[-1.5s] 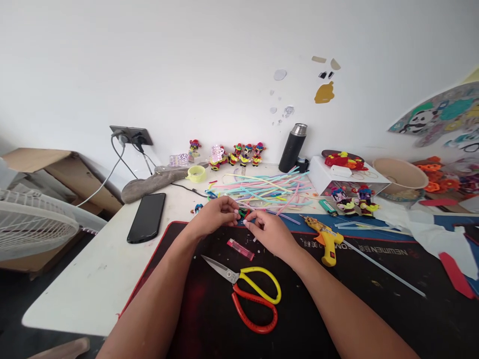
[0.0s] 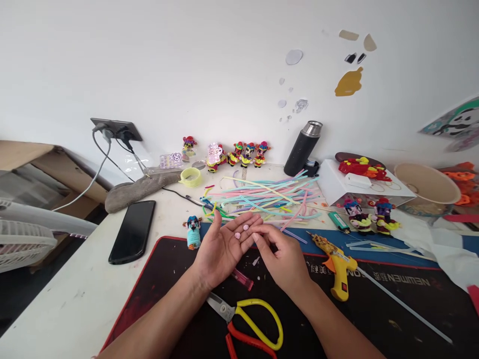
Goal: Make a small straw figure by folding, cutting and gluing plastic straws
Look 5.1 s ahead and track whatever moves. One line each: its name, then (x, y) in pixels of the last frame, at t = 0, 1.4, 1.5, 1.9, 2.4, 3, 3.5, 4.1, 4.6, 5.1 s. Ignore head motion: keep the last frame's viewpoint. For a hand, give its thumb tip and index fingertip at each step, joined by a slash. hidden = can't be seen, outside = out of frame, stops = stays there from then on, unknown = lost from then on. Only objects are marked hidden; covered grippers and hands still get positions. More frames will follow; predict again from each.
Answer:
small red glue tube: (242, 278) (242, 278) (242, 278) (242, 278) (242, 278) (242, 278) (242, 278) (235, 273) (232, 272) (244, 237)
small pink bead: (237, 235) (237, 234) (239, 235) (243, 241) (246, 237) (251, 234) (243, 224) (237, 220) (235, 217) (234, 218)
small pink bead: (245, 227) (244, 230) (245, 231) hidden hidden hidden (236, 262) stops
left hand: (223, 208)/(253, 212) (222, 207)/(252, 212) (224, 207)/(254, 214) (229, 211)/(259, 219) (249, 227)/(255, 224) (254, 237)/(254, 230) (249, 226)/(250, 222) (243, 221)/(244, 215) (239, 219)/(242, 213) (236, 217)/(240, 213)
right hand: (256, 235)/(250, 232) (251, 241)/(244, 238) (250, 242)/(243, 238) (246, 242)/(243, 243) (247, 236)/(247, 240) (254, 230)/(252, 235) (252, 233)/(249, 238) (243, 276)/(244, 269) (234, 281)/(240, 284) (234, 239)/(237, 243)

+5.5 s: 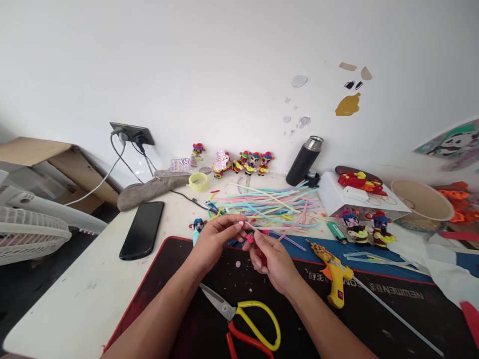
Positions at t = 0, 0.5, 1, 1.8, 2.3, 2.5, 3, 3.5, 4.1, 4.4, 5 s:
small red glue tube: (255, 247) (256, 232) hidden hidden hidden hidden (256, 243) (260, 246) hidden hidden hidden
right hand: (256, 230)/(246, 250) (256, 232)/(257, 239) (250, 228)/(253, 248) (243, 231)/(250, 249) (250, 233)/(250, 250) (251, 232)/(247, 250) (253, 232)/(249, 243) (253, 226)/(247, 238) (244, 229)/(254, 247) (240, 231)/(251, 249) (239, 234)/(250, 249)

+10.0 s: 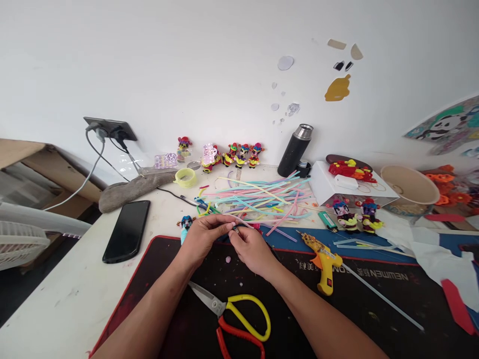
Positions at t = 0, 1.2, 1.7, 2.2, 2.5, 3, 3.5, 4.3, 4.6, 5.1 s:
small red glue tube: hidden hidden hidden hidden hidden hidden (249, 242) (244, 248) (245, 261) (245, 261)
right hand: (229, 231)/(238, 244) (227, 230)/(239, 243) (228, 230)/(239, 245) (227, 229)/(238, 245) (231, 227)/(237, 245) (230, 232)/(235, 247) (235, 236)/(241, 246) (234, 245)/(237, 245) (243, 229)/(242, 236) (244, 228)/(242, 228)

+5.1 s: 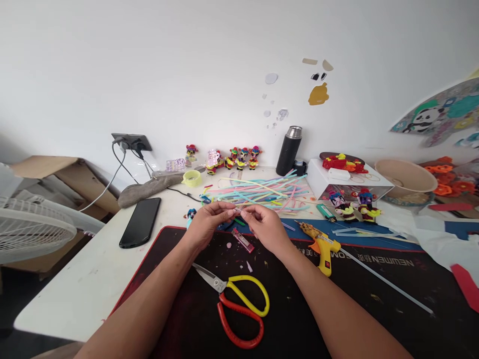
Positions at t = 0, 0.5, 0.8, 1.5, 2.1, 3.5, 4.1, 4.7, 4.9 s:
right hand: (242, 212)/(241, 216) (240, 215)/(238, 216) (238, 216)/(239, 218) (237, 218)/(239, 221) (236, 220)/(236, 225) (233, 226)/(232, 230) stops

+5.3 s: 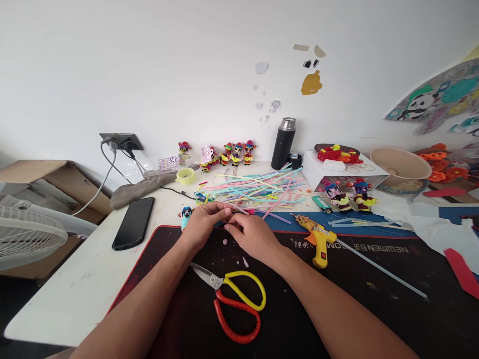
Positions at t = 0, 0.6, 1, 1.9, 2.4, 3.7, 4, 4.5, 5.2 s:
small pink bead: hidden hidden hidden (229, 209) hidden (234, 211) (233, 211) (224, 225) (215, 227)
small pink bead: (225, 241) (225, 241) (225, 241) (225, 241) (225, 241) (218, 203) (220, 208) (223, 217) (222, 215)
left hand: (233, 210)/(232, 211) (231, 207)/(228, 216) (231, 205)/(230, 216) (229, 209)/(231, 202) (236, 214)/(237, 207) (219, 207)/(220, 203) (220, 207)/(223, 199) (211, 193)/(232, 199) (207, 194)/(230, 196)
right hand: (226, 226)/(226, 229) (226, 227)/(226, 231) (225, 228)/(226, 232) (234, 213)/(232, 212) (233, 217)/(231, 218) (232, 213)/(232, 214) (233, 213)/(232, 215) (225, 226)/(222, 223) (230, 219)/(227, 219)

